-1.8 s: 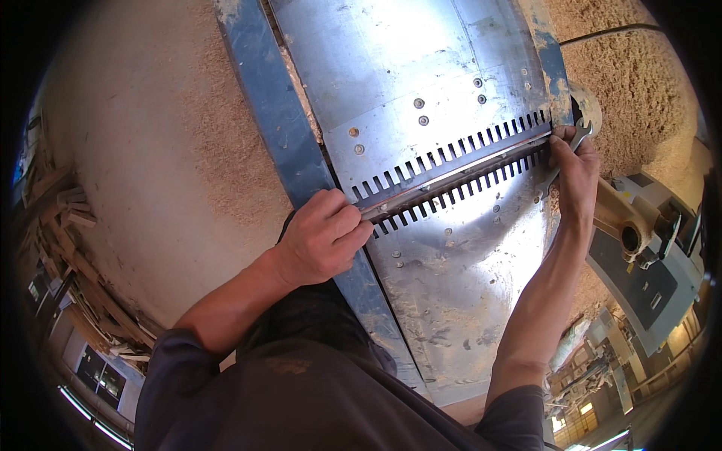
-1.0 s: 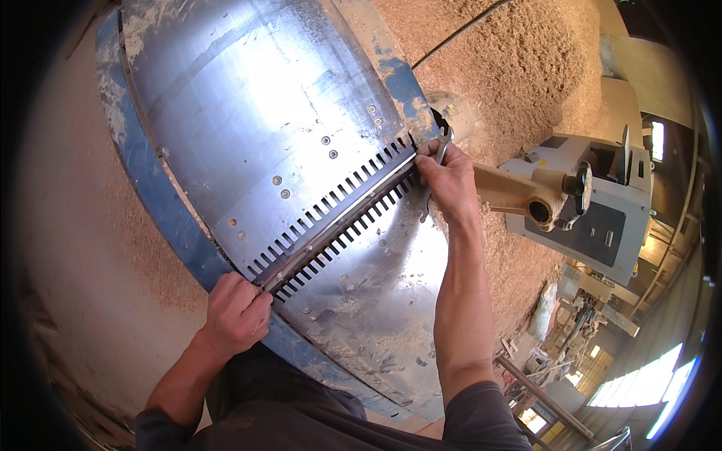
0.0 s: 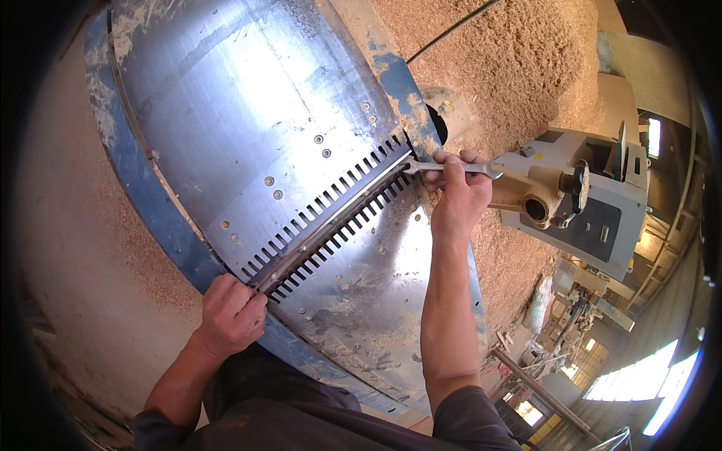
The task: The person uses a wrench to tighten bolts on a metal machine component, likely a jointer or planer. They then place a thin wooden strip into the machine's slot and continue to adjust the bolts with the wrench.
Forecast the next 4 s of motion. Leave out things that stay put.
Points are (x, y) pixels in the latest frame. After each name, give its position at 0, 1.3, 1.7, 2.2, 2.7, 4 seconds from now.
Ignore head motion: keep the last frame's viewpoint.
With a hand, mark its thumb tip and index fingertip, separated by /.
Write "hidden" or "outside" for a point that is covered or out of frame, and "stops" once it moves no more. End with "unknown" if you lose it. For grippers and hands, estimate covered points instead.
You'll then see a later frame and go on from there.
steel open-end wrench: (453, 168) (437, 187) (439, 194) (442, 181) (396, 212) (410, 210)
right hand: (454, 157)/(461, 153) (422, 174)/(434, 168) (426, 187)/(441, 180) (432, 169)/(443, 162) (380, 206)/(390, 195) (402, 200)/(404, 197)

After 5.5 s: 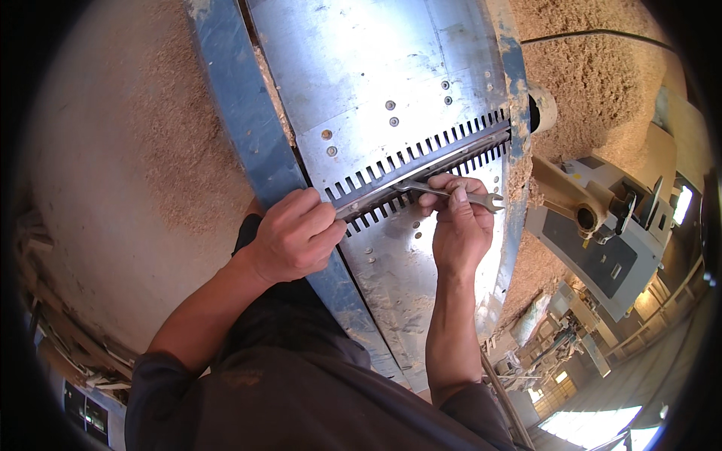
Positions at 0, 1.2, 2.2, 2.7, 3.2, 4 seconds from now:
steel open-end wrench: (451, 195) (357, 256) (354, 259) (410, 221) (406, 222) (529, 173)
right hand: (457, 190)/(451, 187) (348, 263)/(351, 249) (347, 281)/(347, 252) (413, 226)/(406, 216) (411, 225)/(404, 215) (541, 175)/(536, 170)

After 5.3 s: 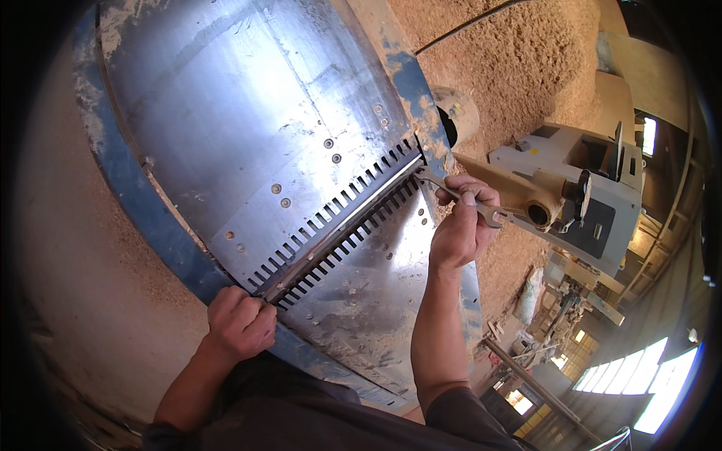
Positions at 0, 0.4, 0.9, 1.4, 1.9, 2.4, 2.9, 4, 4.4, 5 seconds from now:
steel open-end wrench: (459, 197) (462, 187) (471, 192) (440, 181) (439, 179) (439, 179) (441, 178) (451, 189) (430, 215) (447, 192)
right hand: (469, 196)/(464, 191) (470, 184)/(466, 180) (484, 182)/(478, 179) (426, 156)/(422, 159) (426, 158)/(423, 158) (426, 157)/(424, 155) (429, 155)/(427, 153) (450, 180)/(460, 171) (415, 207)/(424, 202) (430, 191)/(448, 176)

